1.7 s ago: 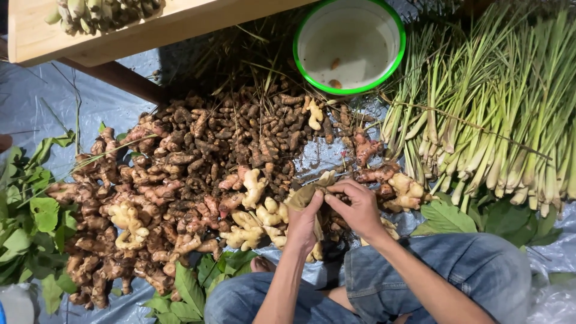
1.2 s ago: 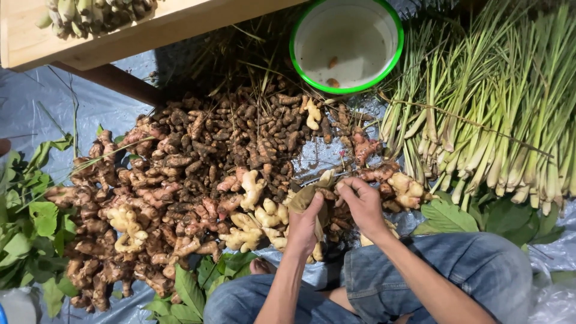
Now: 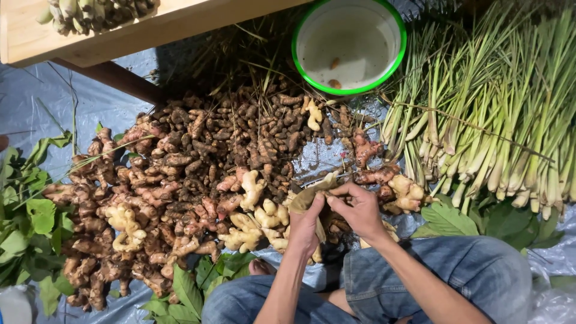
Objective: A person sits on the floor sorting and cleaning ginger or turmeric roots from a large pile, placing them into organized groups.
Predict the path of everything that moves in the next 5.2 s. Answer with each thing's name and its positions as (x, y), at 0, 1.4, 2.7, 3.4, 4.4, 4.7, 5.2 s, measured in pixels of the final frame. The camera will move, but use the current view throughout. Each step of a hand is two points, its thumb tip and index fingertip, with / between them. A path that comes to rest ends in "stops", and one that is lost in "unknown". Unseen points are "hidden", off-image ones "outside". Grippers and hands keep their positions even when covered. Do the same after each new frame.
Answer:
left hand: (320, 192)/(322, 190) (317, 193)/(320, 181) (323, 195)/(325, 180) (320, 194)/(324, 181) (330, 207)/(329, 186) (325, 199)/(324, 185) (331, 198)/(328, 186)
right hand: (328, 198)/(330, 193) (323, 202)/(323, 194) (329, 195)/(325, 196) (332, 198)/(328, 197) (338, 199)/(334, 198) (339, 188)/(334, 191) (335, 191)/(335, 189)

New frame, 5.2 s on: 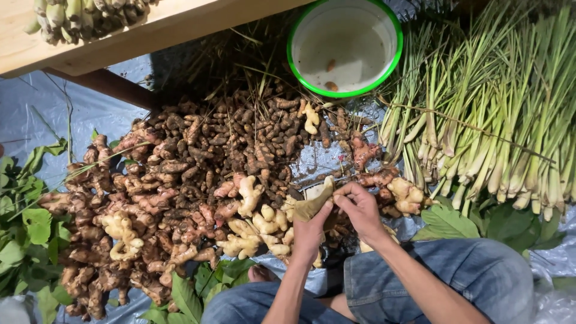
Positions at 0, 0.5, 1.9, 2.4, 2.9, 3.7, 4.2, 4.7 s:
left hand: (331, 202)/(327, 190) (314, 195)/(315, 188) (311, 197)/(316, 196) (303, 197)/(324, 187) (317, 201)/(319, 188) (322, 206)/(319, 197) (326, 205)/(324, 203) (315, 199)/(325, 195)
right hand: (335, 195)/(334, 193) (327, 199)/(329, 187) (325, 205)/(328, 193) (327, 206)/(323, 194) (327, 205)/(325, 192) (331, 204)/(327, 190) (331, 204)/(325, 195) (337, 196)/(333, 194)

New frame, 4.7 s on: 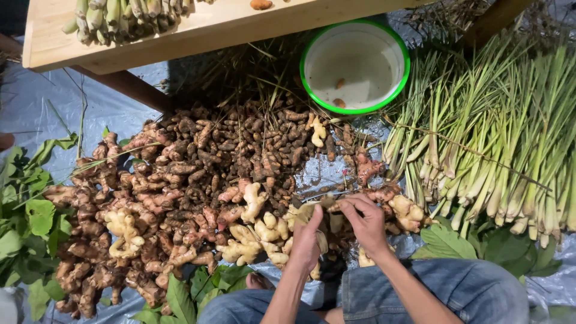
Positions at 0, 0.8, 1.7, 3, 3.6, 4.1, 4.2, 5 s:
left hand: (321, 206)/(330, 203) (335, 216)/(335, 204) (335, 215)/(332, 206) (331, 214)/(331, 211) (321, 204)/(324, 201) (330, 208)/(326, 199) (328, 209)/(324, 200) (334, 214)/(333, 203)
right hand: (342, 205)/(337, 203) (345, 198)/(351, 220) (342, 204)/(339, 204) (342, 207)/(339, 203) (336, 209)/(336, 197) (333, 209)/(333, 200) (331, 211)/(331, 201) (343, 204)/(338, 200)

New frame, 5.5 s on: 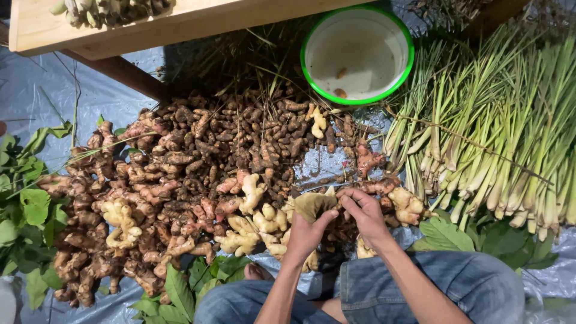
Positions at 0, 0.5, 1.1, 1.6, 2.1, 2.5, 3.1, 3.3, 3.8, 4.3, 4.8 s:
stained olive-tan cloth: (312, 204) (313, 202) (307, 201) (307, 200) (306, 200) (310, 200) (320, 201) (325, 202) (327, 202) (337, 199) (335, 206)
small brown turmeric root: (340, 205) (339, 204) (335, 199) (334, 198) (332, 200) (329, 202) (322, 207) (324, 205) (328, 199) (324, 199) (319, 208)
left hand: (341, 213)/(335, 204) (340, 211)/(333, 203) (329, 203)/(324, 198) (328, 202)/(324, 194) (323, 202)/(323, 194) (323, 199)/(323, 190) (314, 199)/(318, 191) (315, 199)/(318, 192) (320, 197)/(319, 191) (328, 202)/(330, 198) (307, 204)/(320, 197)
right hand: (343, 197)/(337, 194) (342, 196)/(338, 193) (342, 197)/(338, 190) (337, 199)/(336, 189) (330, 204)/(332, 195) (350, 190)/(337, 188) (337, 203)/(332, 197) (340, 197)/(336, 188) (330, 207)/(333, 200) (327, 208)/(332, 208) (342, 206)/(342, 214)

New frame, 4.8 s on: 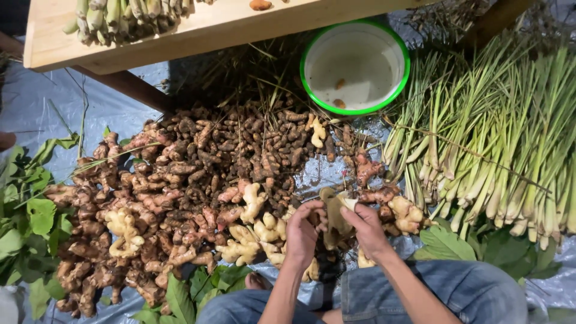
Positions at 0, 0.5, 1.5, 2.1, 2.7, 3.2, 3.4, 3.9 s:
stained olive-tan cloth: (336, 212) (330, 196) (343, 207) stops
left hand: (308, 210)/(320, 204) (332, 215)/(330, 200) (311, 207)/(315, 192) (326, 213)/(318, 193) (324, 211)/(321, 193) stops
right hand: (342, 212)/(343, 220) (363, 204)/(325, 202) (355, 196)/(346, 191) (334, 209)/(332, 195) (325, 218)/(329, 204) (326, 218)/(332, 215) (327, 211)/(330, 213) (327, 216)/(331, 219)

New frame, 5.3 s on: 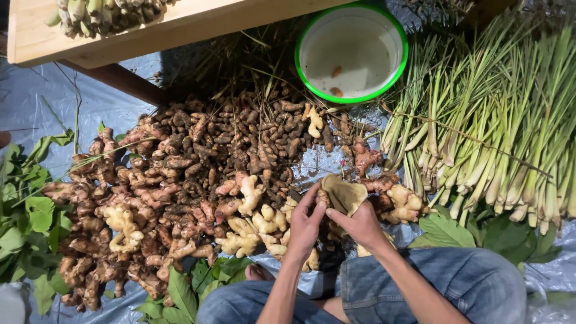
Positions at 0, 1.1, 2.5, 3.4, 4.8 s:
left hand: (327, 201)/(322, 182) (328, 204)/(320, 185) (323, 200)/(327, 198) (329, 204)/(328, 192) (331, 204)/(333, 198)
right hand: (324, 213)/(329, 200) (332, 208)/(327, 208) (327, 210)/(332, 218) (332, 204)/(333, 203) (337, 197)/(335, 196)

